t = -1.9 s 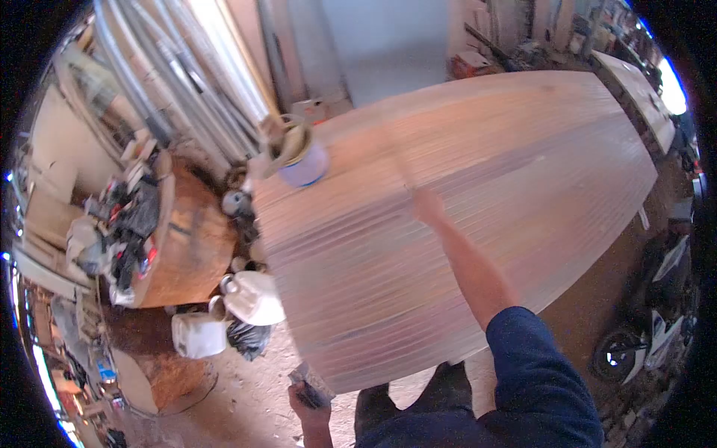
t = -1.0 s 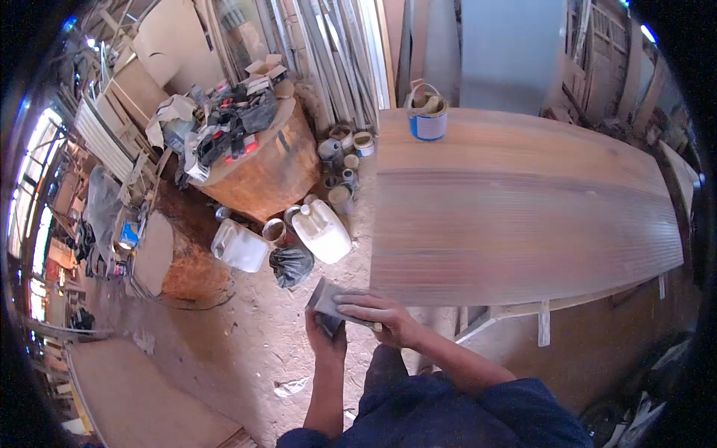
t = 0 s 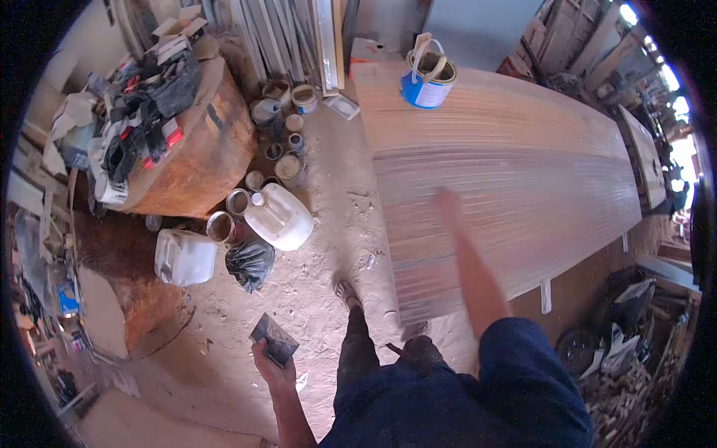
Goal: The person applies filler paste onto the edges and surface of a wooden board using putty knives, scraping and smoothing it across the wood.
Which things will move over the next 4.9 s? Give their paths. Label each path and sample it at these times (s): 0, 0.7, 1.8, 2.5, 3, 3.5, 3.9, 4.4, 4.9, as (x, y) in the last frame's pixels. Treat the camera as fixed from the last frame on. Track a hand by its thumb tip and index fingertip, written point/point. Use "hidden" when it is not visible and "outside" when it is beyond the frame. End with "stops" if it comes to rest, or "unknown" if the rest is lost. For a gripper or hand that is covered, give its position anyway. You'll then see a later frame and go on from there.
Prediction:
large grey putty knife with wooden grip: (418, 260) (253, 235) (261, 132) (301, 126) (366, 91) (362, 144) (430, 282) (416, 392) outside
small dark putty knife: (274, 339) (259, 289) (234, 172) (269, 151) (333, 104) (313, 154) (347, 204) (451, 377) (446, 438)
left hand: (261, 341)/(264, 331) (244, 289)/(251, 279) (222, 162)/(233, 158) (261, 141)/(274, 140) (329, 92)/(338, 99) (297, 172)/(312, 144) (347, 189)/(363, 193) (446, 371)/(456, 371) (461, 436)/(453, 433)
right hand: (430, 201)/(433, 194) (284, 245)/(284, 238) (353, 197)/(385, 184) (473, 164)/(494, 163) (394, 169)/(422, 163) (327, 186)/(342, 172) (411, 299)/(417, 287) (411, 408)/(414, 398) outside

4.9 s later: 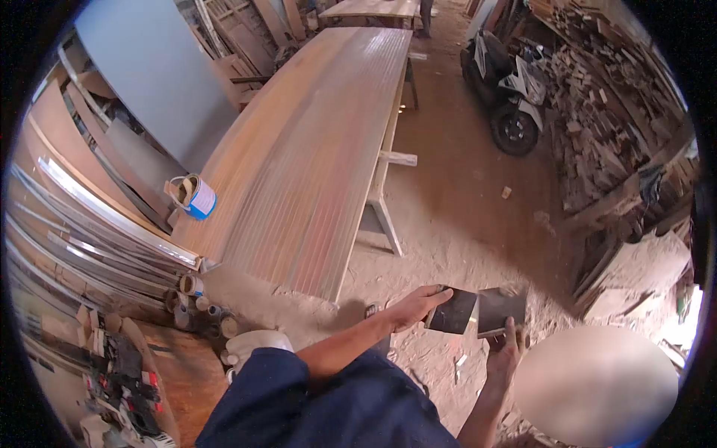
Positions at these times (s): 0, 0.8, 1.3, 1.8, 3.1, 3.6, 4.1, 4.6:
large grey putty knife with wooden grip: (501, 310) (486, 96) (461, 70) (448, 46) (436, 20) (438, 36) (455, 46) (421, 19)
small dark putty knife: (451, 310) (487, 115) (497, 76) (470, 45) (446, 20) (443, 35) (460, 37) (420, 17)
left hand: (451, 293)/(456, 300) (472, 108)/(482, 115) (457, 74)/(453, 72) (443, 43)/(443, 45) (437, 20)/(435, 21) (439, 40)/(438, 34) (455, 46)/(454, 47) (424, 21)/(422, 22)
right hand: (512, 319)/(510, 314) (494, 119)/(487, 116) (503, 76)/(500, 77) (474, 47)/(472, 46) (447, 19)/(445, 19) (445, 34)/(444, 35) (464, 38)/(462, 37) (426, 19)/(423, 18)

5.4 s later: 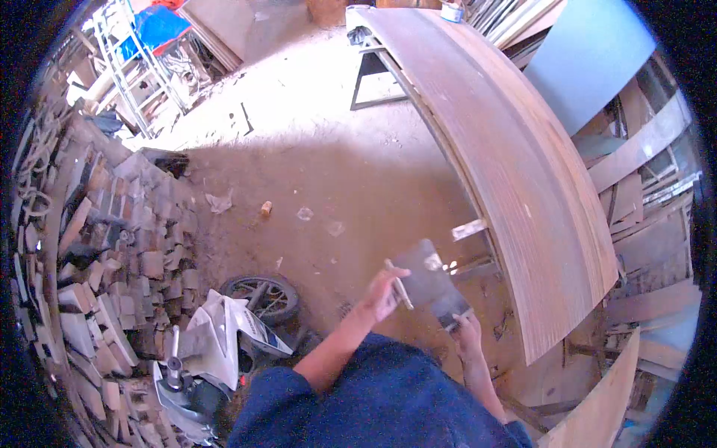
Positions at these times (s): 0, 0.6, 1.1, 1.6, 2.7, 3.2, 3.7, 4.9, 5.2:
large grey putty knife with wooden grip: (419, 273) (283, 215) (274, 97) (284, 59) outside outside outside (466, 3) (479, 7)
small dark putty knife: (451, 310) (341, 219) (312, 82) (322, 63) outside outside outside outside (476, 3)
left hand: (406, 281)/(403, 263) (267, 217)/(276, 213) (264, 102)/(270, 101) (275, 58)/(280, 60) outside outside outside (470, 2)/(468, 6) (484, 8)/(481, 10)
right hand: (455, 317)/(455, 306) (347, 218)/(346, 216) (315, 79)/(314, 81) (327, 60)/(327, 62) outside outside outside outside (471, 1)/(475, 1)

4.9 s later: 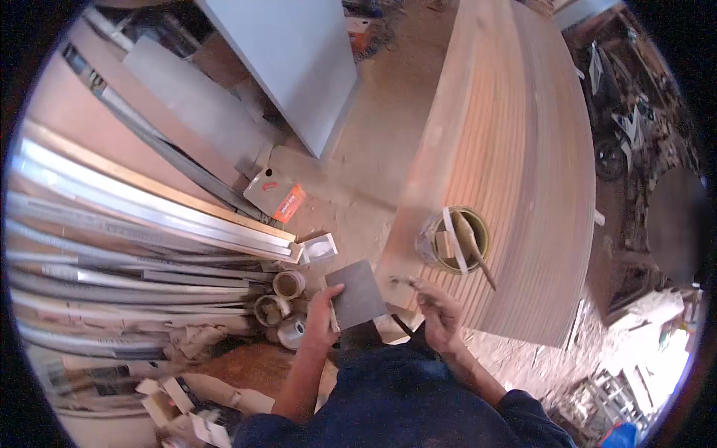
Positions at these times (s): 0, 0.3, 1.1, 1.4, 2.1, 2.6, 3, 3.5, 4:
large grey putty knife with wooden grip: (355, 295) (345, 235) (410, 152) (388, 99) (399, 53) (428, 41) (432, 41) (433, 41) (427, 44)
small dark putty knife: (406, 282) (378, 237) (449, 162) (426, 168) (442, 117) (436, 111) (431, 116) (428, 117) (414, 139)
left hand: (340, 285)/(351, 281) (334, 220)/(349, 223) (417, 135)/(417, 147) (395, 87)/(395, 101) (407, 45)/(407, 53) (434, 35)/(433, 43) (439, 36)/(437, 43) (440, 38)/(438, 45) (436, 42)/(433, 48)
right hand: (421, 303)/(415, 286) (387, 263)/(378, 245) (450, 191)/(445, 159) (420, 176)/(432, 166) (438, 121)/(448, 118) (426, 110)/(441, 112) (417, 110)/(434, 114) (420, 112)/(426, 119) (401, 136)/(422, 136)

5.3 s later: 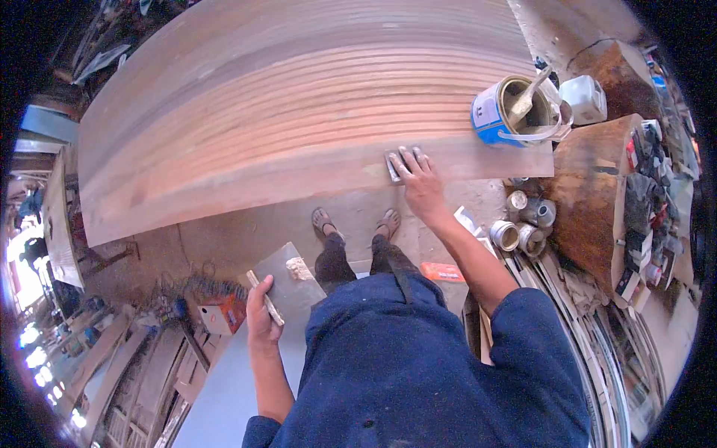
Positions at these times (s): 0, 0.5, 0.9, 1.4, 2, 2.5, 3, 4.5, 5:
large grey putty knife with wooden grip: (287, 283) (271, 276) (257, 273) (261, 273) (254, 272) (199, 238) (210, 245) (200, 270) (139, 269)
small dark putty knife: (400, 166) (413, 159) (416, 143) (438, 140) (344, 169) (334, 172) (396, 154) (267, 188) (211, 223)
left hand: (268, 278)/(276, 270) (253, 269)/(263, 261) (240, 268)/(248, 262) (245, 266)/(254, 261) (237, 266)/(246, 261) (183, 228)/(196, 224) (195, 235)/(207, 232) (186, 264)/(196, 261) (130, 267)/(139, 262)
right hand: (412, 177)/(397, 156) (415, 178)/(413, 160) (410, 157)/(416, 146) (428, 155)/(433, 145) (354, 182)/(342, 160) (340, 191)/(329, 167) (393, 176)/(394, 154) (273, 203)/(262, 184) (218, 234)/(208, 218)

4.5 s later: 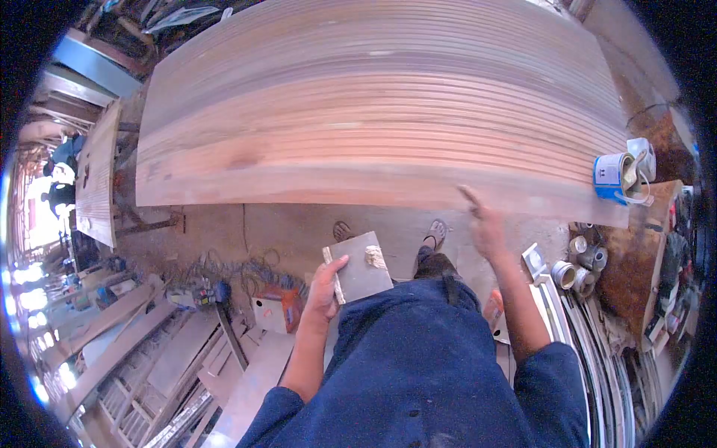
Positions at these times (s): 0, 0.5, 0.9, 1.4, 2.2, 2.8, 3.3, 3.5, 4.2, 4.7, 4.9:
large grey putty knife with wooden grip: (358, 268) (237, 249) (240, 248) (238, 251) (258, 257) (262, 259) (250, 253) (253, 254) (280, 261) (218, 255) (224, 256)
small dark putty knife: (467, 196) (363, 215) (349, 195) (385, 207) (419, 215) (405, 218) (410, 201) (350, 220) (296, 275) (380, 232) (380, 244)
left hand: (343, 258)/(351, 256) (224, 244)/(236, 241) (227, 239)/(239, 237) (225, 243)/(236, 242) (245, 247)/(256, 245) (249, 249)/(260, 247) (238, 244)/(250, 243) (242, 246)/(253, 242) (277, 268)/(288, 261) (209, 252)/(216, 250) (216, 256)/(219, 251)
right hand: (471, 212)/(462, 191) (370, 229)/(360, 209) (351, 212)/(350, 192) (393, 219)/(380, 200) (418, 231)/(412, 206) (409, 231)/(398, 211) (409, 216)/(415, 197) (351, 227)/(353, 212) (304, 281)/(309, 268) (388, 248)/(383, 230) (383, 254)/(377, 236)

